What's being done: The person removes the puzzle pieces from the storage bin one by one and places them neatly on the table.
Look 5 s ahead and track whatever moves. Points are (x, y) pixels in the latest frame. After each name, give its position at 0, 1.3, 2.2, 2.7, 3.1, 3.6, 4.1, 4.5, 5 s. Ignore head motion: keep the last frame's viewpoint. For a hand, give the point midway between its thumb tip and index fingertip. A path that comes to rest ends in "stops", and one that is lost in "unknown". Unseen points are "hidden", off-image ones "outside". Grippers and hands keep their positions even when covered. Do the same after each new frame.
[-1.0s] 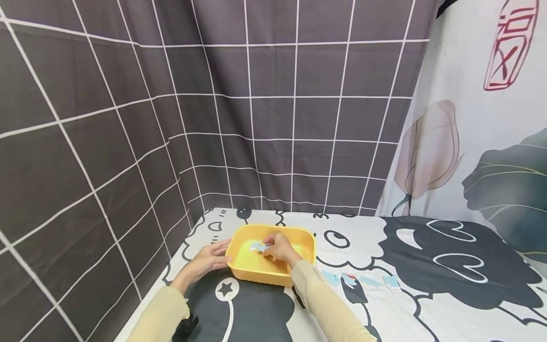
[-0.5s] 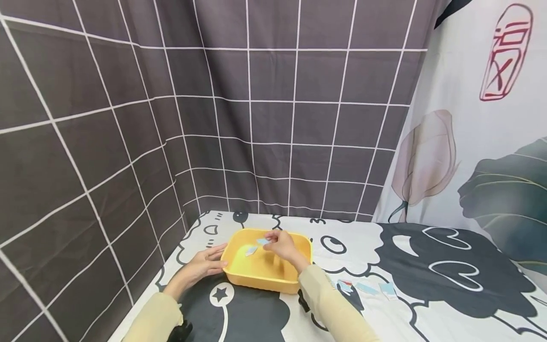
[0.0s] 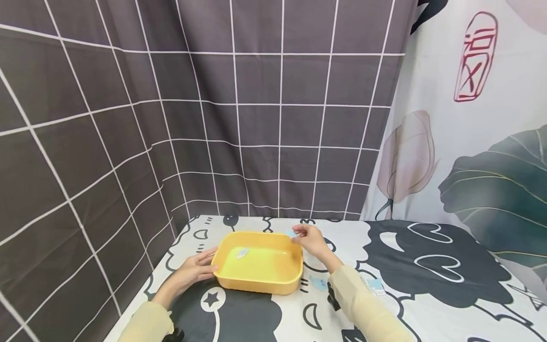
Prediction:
light blue puzzle piece: (291, 234) (371, 248) (388, 273) (388, 277) (392, 281) stops
right hand: (296, 237) (379, 252) (396, 277) (397, 276) (383, 262) (328, 242) (286, 239) (255, 249) (240, 254)

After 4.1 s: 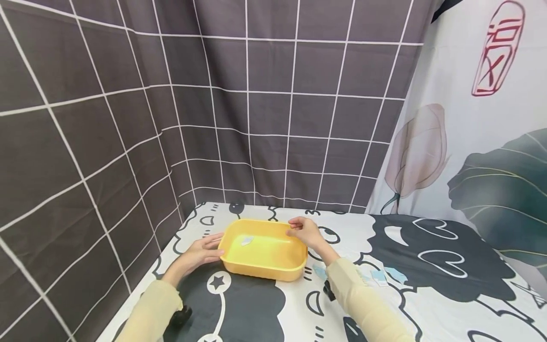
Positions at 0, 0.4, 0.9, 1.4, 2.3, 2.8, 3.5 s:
pale blue and white puzzle piece: (247, 240) (247, 240) (246, 241) (246, 242) (249, 248) (250, 244) (293, 222)
right hand: (292, 230) (260, 239) (246, 243) (249, 242) (249, 250) (251, 247) (294, 222)

